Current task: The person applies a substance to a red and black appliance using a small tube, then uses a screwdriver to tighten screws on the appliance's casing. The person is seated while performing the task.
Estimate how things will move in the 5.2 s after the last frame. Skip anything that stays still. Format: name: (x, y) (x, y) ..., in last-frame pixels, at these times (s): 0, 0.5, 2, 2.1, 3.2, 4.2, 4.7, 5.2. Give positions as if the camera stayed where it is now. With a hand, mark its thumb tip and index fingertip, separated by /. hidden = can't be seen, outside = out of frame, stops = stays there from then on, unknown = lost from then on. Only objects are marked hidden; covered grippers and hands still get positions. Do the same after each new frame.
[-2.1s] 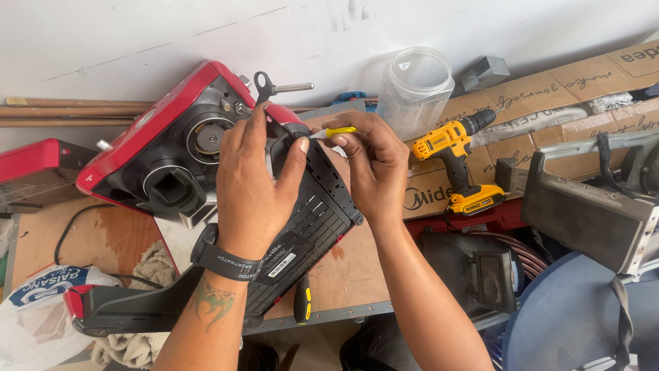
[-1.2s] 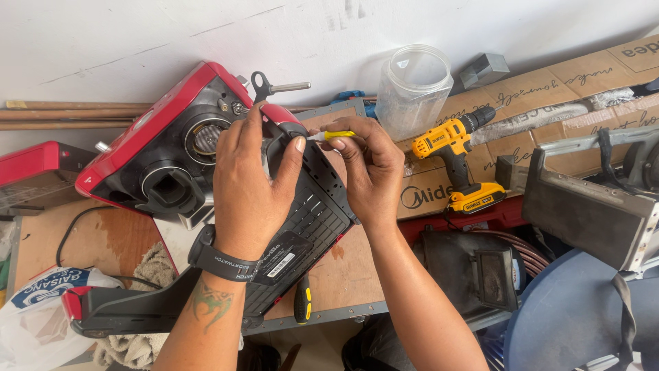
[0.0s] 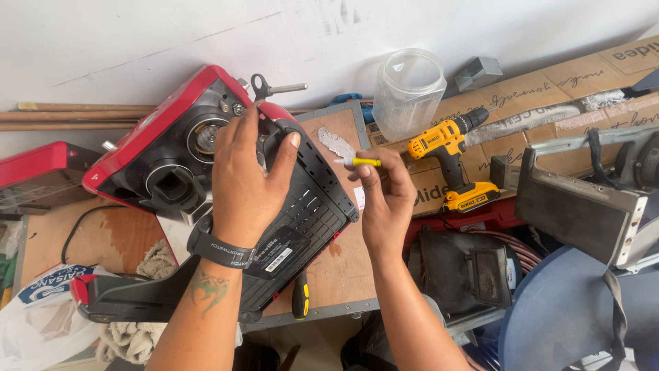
small yellow glue tube: (362, 162) (365, 184) (302, 334) outside outside outside outside outside
tiny yellow tube cap: hidden hidden (205, 301) (191, 359) outside outside outside outside
left hand: (296, 139)/(258, 106) (298, 144)/(261, 111) (202, 312)/(226, 275) (182, 362)/(212, 327) outside outside outside outside/(58, 358)
right hand: (359, 169)/(359, 158) (362, 188)/(362, 178) (312, 336)/(312, 317) (278, 368)/(282, 347) outside outside outside outside

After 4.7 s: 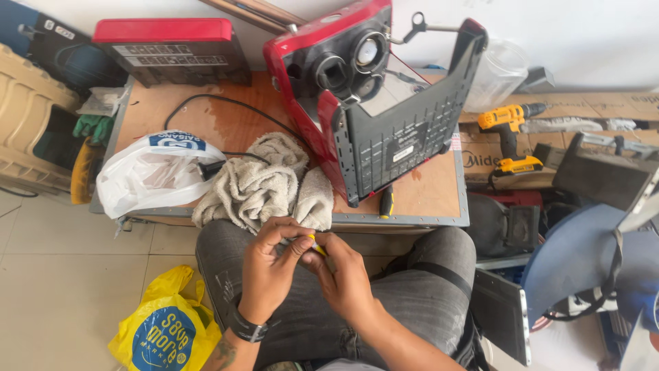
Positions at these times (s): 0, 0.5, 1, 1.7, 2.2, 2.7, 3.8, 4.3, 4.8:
small yellow glue tube: (318, 247) (261, 217) (227, 140) (246, 143) stops
tiny yellow tube cap: (311, 238) (253, 214) (222, 139) hidden hidden hidden hidden hidden hidden
white plastic bag with blue logo: (154, 172) (154, 172) (167, 168) (181, 167) (184, 160) (167, 160) (180, 152) (168, 152) (176, 159)
left hand: (309, 239)/(309, 233) (197, 198)/(204, 187) (188, 185)/(184, 170) (214, 184)/(197, 162) (215, 190)/(205, 162) (179, 148)/(188, 148) (172, 155)/(174, 129) (161, 131)/(168, 130) (166, 138)/(169, 138)
right hand: (306, 255)/(312, 241) (252, 221)/(253, 215) (226, 138)/(224, 136) (225, 172)/(220, 164) (220, 172)/(215, 164) (209, 164)/(194, 149) (214, 161)/(200, 134) (191, 166)/(187, 160) (197, 165)/(199, 156)

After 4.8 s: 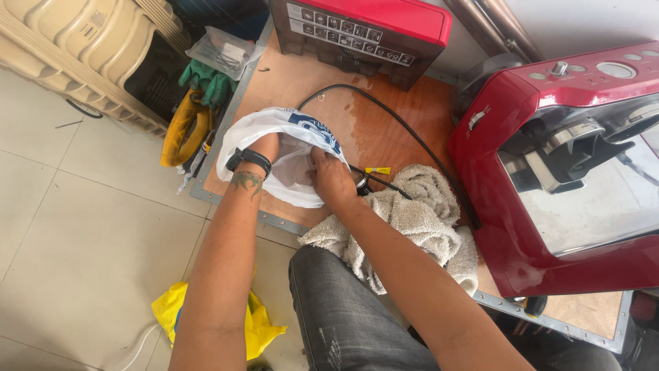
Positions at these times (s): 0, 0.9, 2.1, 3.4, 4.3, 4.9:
black and yellow screwdriver: (534, 305) (534, 305) (534, 305) (534, 305) (534, 305) (553, 310)
small metal screws: hidden hidden outside outside (509, 368) (468, 334)
left hand: (280, 127)/(280, 125) (292, 131)/(290, 129) outside/(462, 368) outside outside (458, 334)/(462, 334)
right hand: (309, 172)/(313, 161) (326, 160)/(326, 152) outside outside outside (543, 318)/(558, 313)

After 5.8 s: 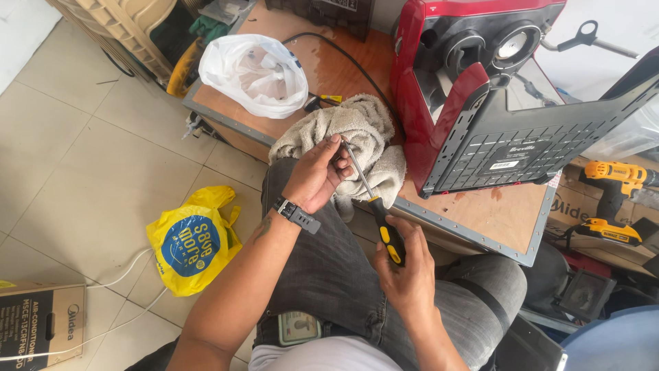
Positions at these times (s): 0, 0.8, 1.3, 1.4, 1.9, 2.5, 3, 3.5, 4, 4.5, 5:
black and yellow screwdriver: (383, 222) (384, 223) (384, 222) (384, 223) (398, 223) (428, 239) (415, 239) (413, 239) (380, 243) (390, 195) (382, 188)
left hand: (335, 138)/(340, 146) (335, 137)/(346, 145) (331, 133)/(347, 143) (334, 135)/(348, 144) (339, 151)/(328, 157) (346, 168)/(343, 166) (336, 179)/(342, 174) (351, 184)/(361, 193) (352, 156)/(353, 176) (364, 145)/(365, 142) (351, 141)/(356, 144)
right hand: (381, 244)/(394, 217) (383, 244)/(397, 220) (382, 244)/(396, 221) (382, 244)/(396, 221) (408, 248)/(412, 226) (434, 258)/(429, 238) (426, 256)/(418, 240) (415, 258)/(414, 240) (379, 261)/(389, 236) (390, 211)/(394, 187) (380, 198)/(387, 183)

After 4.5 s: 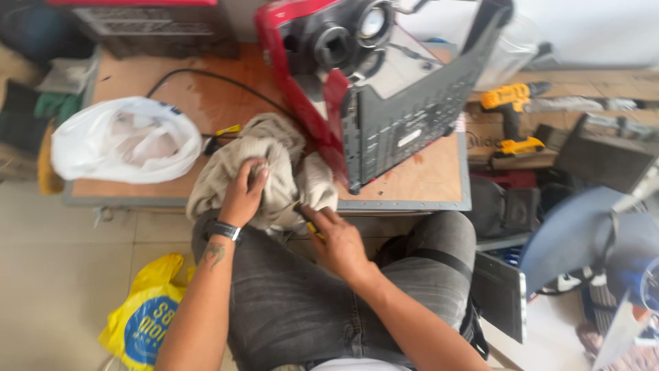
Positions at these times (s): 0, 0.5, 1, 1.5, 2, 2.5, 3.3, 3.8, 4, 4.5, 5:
black and yellow screwdriver: (307, 216) (299, 210) (302, 212) (301, 211) (306, 202) (330, 223) (378, 253) (376, 251) (376, 250) (378, 246) (371, 247)
left hand: (264, 176)/(266, 170) (255, 172)/(263, 170) (261, 173)/(265, 175) (253, 175)/(260, 172) (260, 166)/(262, 170) (260, 168)/(254, 167) (314, 189)/(325, 173) (313, 184)/(321, 166) (313, 184)/(321, 166) (316, 182)/(331, 171) (312, 183)/(323, 181)
right hand: (312, 232)/(306, 208) (299, 223)/(301, 204) (304, 227)/(303, 203) (305, 218)/(301, 209) (320, 228)/(308, 202) (338, 241)/(332, 224) (378, 273)/(383, 242) (376, 269)/(381, 240) (375, 269)/(381, 238) (380, 268)/(388, 241) (374, 265)/(385, 248)

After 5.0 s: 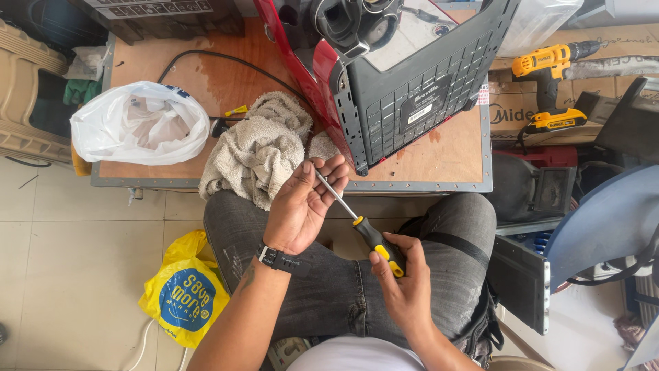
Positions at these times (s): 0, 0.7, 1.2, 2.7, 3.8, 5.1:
black and yellow screwdriver: (371, 235) (370, 236) (368, 235) (332, 187) (299, 135) (358, 52)
left hand: (309, 168)/(321, 165) (303, 164)/(318, 161) (292, 159)/(320, 155) (260, 74)/(267, 74) (257, 73)/(254, 70) (290, 40)/(302, 40)
right hand: (373, 254)/(387, 237) (369, 255)/(385, 239) (367, 255)/(385, 238) (332, 198)/(345, 186) (315, 152)/(315, 142) (365, 60)/(366, 50)

